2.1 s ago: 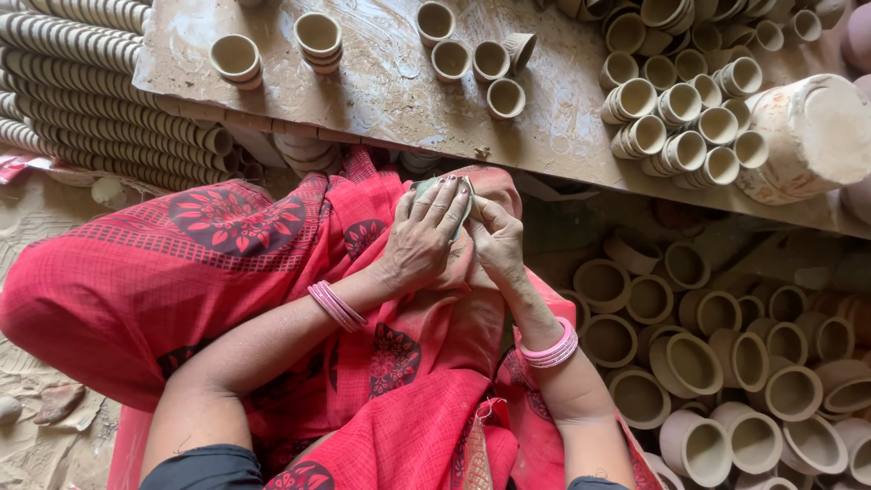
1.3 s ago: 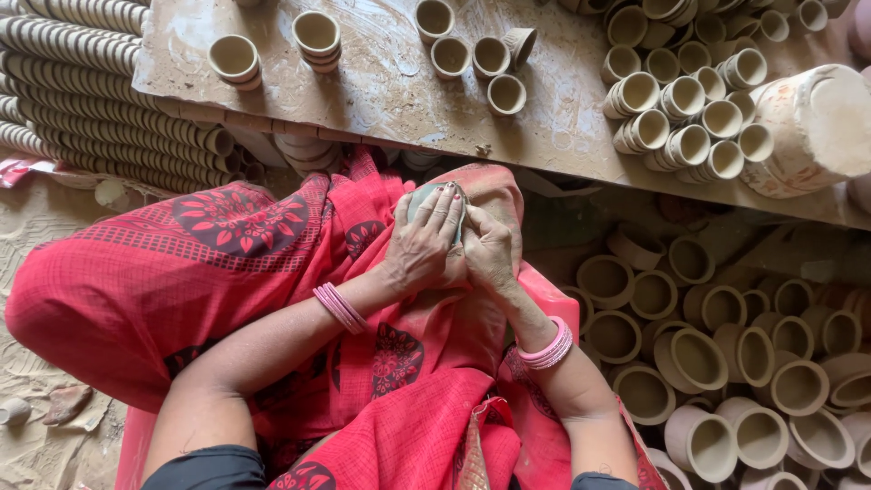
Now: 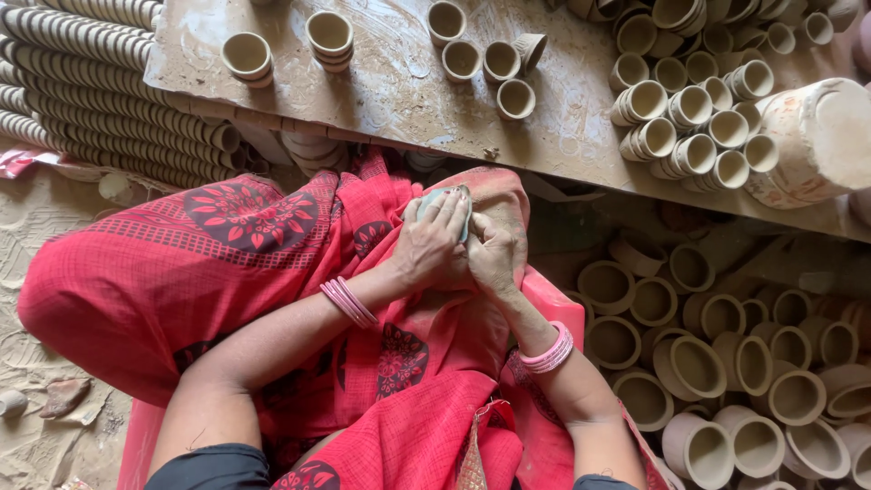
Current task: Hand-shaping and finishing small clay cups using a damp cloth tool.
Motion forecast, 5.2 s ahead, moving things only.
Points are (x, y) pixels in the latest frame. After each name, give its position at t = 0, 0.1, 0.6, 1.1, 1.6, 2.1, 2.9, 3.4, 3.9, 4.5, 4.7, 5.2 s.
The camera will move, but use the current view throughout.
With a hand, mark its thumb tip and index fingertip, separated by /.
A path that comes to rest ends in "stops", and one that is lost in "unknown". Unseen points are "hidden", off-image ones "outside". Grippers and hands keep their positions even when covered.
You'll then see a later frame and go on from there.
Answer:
small patterned clay cup: hidden (458, 226) (444, 212) (458, 210) hidden hidden (452, 231) (436, 226) (451, 219) (467, 211) (457, 211) (465, 217)
grey-green smoothing cloth: (442, 207) (439, 201) (427, 174) (451, 182) (439, 196) (418, 211) (444, 190) (433, 187) (430, 210) (436, 172) (439, 177) (428, 195)
left hand: (464, 242)/(462, 193) (453, 227)/(456, 186) (448, 200)/(451, 162) (444, 207)/(473, 167) (467, 235)/(477, 184) (463, 225)/(473, 183) (453, 206)/(463, 175) (431, 181)/(448, 167) (458, 243)/(468, 197) (436, 179)/(446, 155) (436, 179)/(454, 160) (453, 223)/(463, 177)
right hand: (463, 226)/(459, 211) (456, 230)/(453, 215) (450, 230)/(448, 213) (456, 228)/(455, 212) (462, 229)/(462, 204) (462, 230)/(456, 218) (447, 246)/(445, 234) (441, 251)/(431, 236) (461, 238)/(455, 221) (498, 204)/(488, 192) (476, 214)/(462, 200) (459, 229)/(457, 209)

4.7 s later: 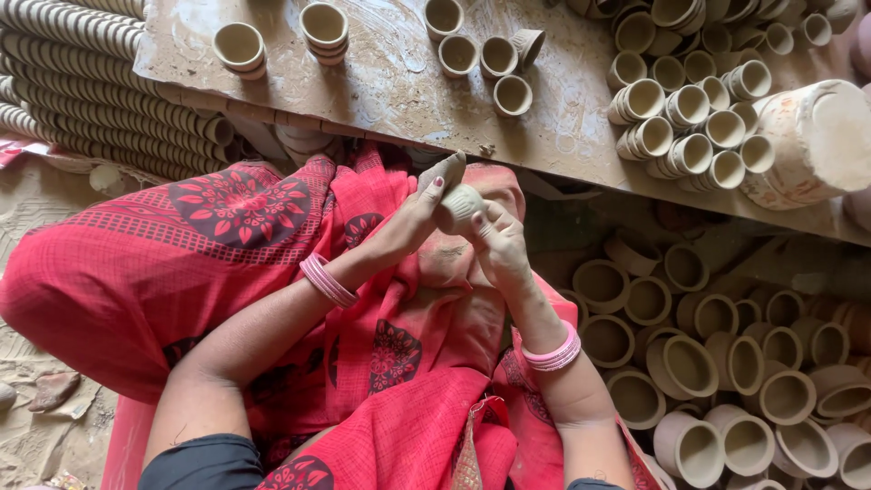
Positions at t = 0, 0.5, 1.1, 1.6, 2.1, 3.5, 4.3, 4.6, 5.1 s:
small patterned clay cup: (460, 210) (467, 216) (465, 215) (463, 215) (460, 211) (461, 215) (447, 212) (464, 212) (484, 224)
grey-green smoothing cloth: (442, 176) (431, 193) (440, 195) (439, 190) (446, 187) (442, 186) (427, 173) (430, 174) (438, 181)
left hand: (439, 177)/(457, 158) (455, 222)/(466, 176) (457, 228)/(464, 186) (454, 212)/(458, 177) (445, 200)/(451, 170) (453, 214)/(456, 172) (427, 182)/(436, 167) (430, 185)/(440, 164) (444, 195)/(448, 167)
right hand: (479, 213)/(465, 198) (461, 228)/(459, 208) (461, 229)/(461, 227) (462, 228)/(457, 211) (455, 228)/(455, 208) (454, 231)/(453, 211) (449, 236)/(446, 219) (494, 200)/(472, 189) (504, 195)/(489, 194)

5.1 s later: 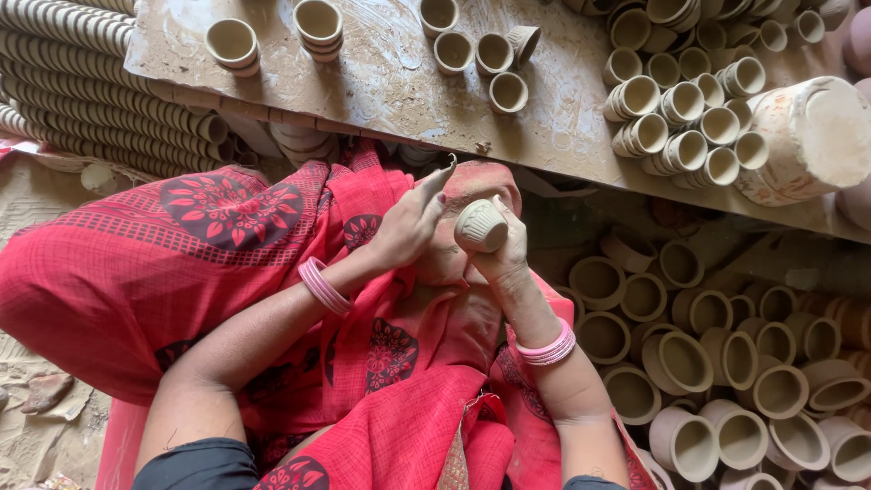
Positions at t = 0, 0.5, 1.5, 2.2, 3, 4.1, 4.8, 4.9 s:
small patterned clay cup: (480, 226) (465, 253) (471, 253) hidden hidden hidden hidden hidden
grey-green smoothing cloth: (434, 184) (416, 224) (433, 226) (446, 239) (436, 240) (446, 239) (428, 234) (428, 233)
left hand: (440, 198)/(445, 169) (462, 231)/(464, 184) (468, 256)/(473, 208) (477, 284)/(498, 243) (467, 258)/(482, 215) (482, 289)/(504, 242) (461, 252)/(471, 206) (467, 259)/(475, 210)
right hand: (500, 197)/(486, 196) (498, 225)/(485, 208) (482, 222)/(457, 205) (484, 253)/(487, 225) (480, 230)/(465, 206) (484, 280)/(506, 239) (446, 242)/(450, 216) (447, 243)/(455, 213)

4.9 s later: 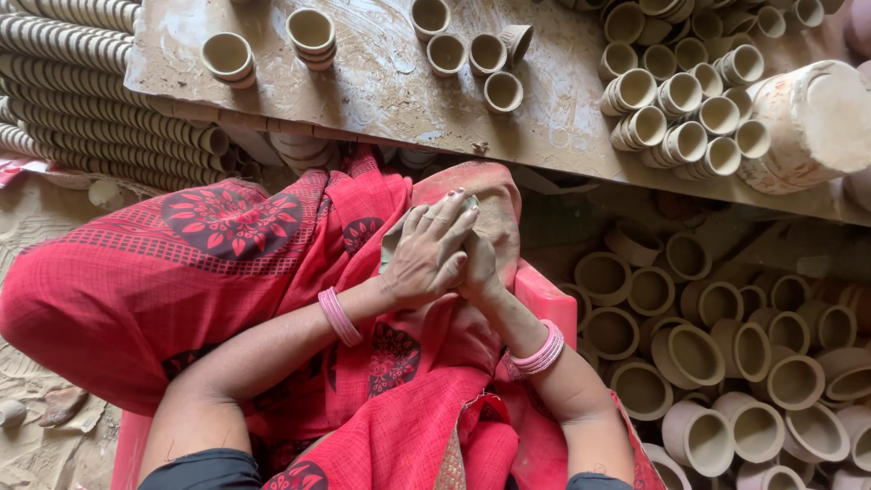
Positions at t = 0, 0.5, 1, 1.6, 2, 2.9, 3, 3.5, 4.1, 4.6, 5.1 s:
small patterned clay cup: hidden hidden hidden hidden hidden hidden hidden hidden (468, 222) (440, 214) (438, 211)
grey-green smoothing cloth: (426, 234) (433, 231) (433, 232) (437, 229) (443, 219) (423, 206) (430, 215) (437, 226) (425, 173) (429, 175) (424, 181)
left hand: (466, 257)/(472, 208) (468, 266)/(479, 216) (465, 272)/(476, 220) (475, 279)/(488, 231) (466, 266)/(486, 232) (464, 241)/(471, 192) (466, 258)/(477, 209) (462, 265)/(476, 218) (425, 183)/(435, 158) (405, 168)/(440, 156) (421, 191)/(437, 165)
right hand: (448, 242)/(455, 212) (442, 258)/(457, 213) (449, 246)/(452, 213) (480, 216)/(460, 199) (447, 231)/(455, 203) (477, 211)/(466, 190) (481, 212)/(465, 194) (476, 204)/(468, 182) (495, 193)/(482, 188) (436, 238)/(437, 217) (439, 230)/(440, 210)

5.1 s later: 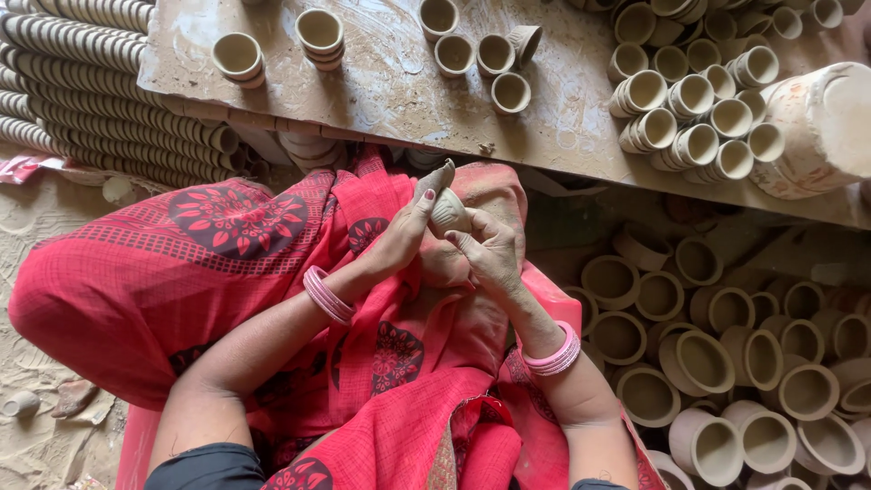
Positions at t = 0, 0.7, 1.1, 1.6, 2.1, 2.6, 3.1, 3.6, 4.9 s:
small patterned clay cup: (448, 214) (459, 221) (418, 215) (428, 210) (446, 206) (453, 219) (452, 227) (458, 230) (461, 226)
grey-green smoothing cloth: (434, 184) (428, 201) (433, 186) (429, 180) (426, 186) (430, 183) (443, 189) (429, 197) (440, 182)
left hand: (431, 193)/(447, 168) (448, 225)/(456, 188) (414, 176)/(453, 180) (407, 181)/(438, 175) (422, 192)/(450, 176) (426, 195)/(445, 175) (440, 209)/(454, 177) (454, 240)/(467, 198) (440, 210)/(448, 170)
right hand: (449, 232)/(450, 212) (459, 229)/(452, 214) (441, 229)/(441, 212) (438, 237)/(437, 219) (443, 225)/(477, 186) (434, 238)/(463, 196) (437, 239)/(462, 194) (446, 236)/(464, 195) (440, 238)/(467, 201)

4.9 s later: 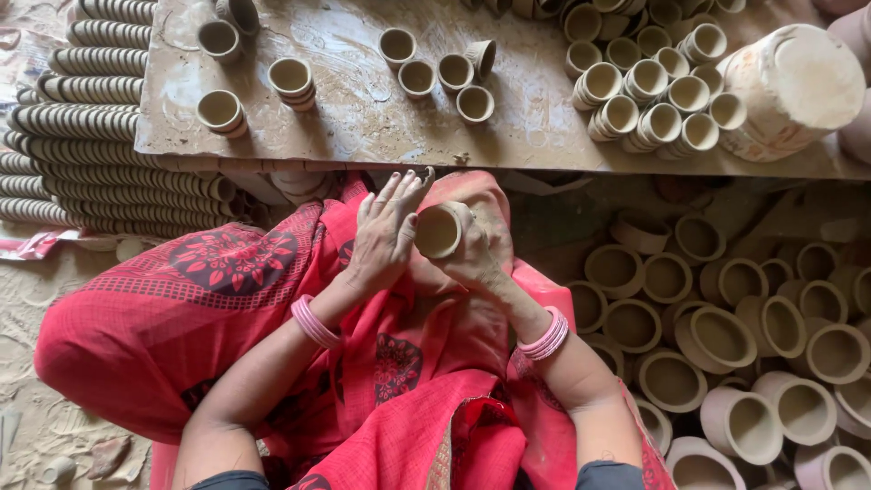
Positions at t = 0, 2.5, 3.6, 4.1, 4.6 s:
small patterned clay cup: (440, 231) hidden hidden hidden (443, 262)
grey-green smoothing cloth: (408, 193) (417, 237) (407, 256) (426, 223) (422, 239)
left hand: (413, 219)/(415, 180) (436, 224)/(436, 200) (457, 285)/(455, 250) (453, 223)/(455, 197) (428, 228)/(439, 211)

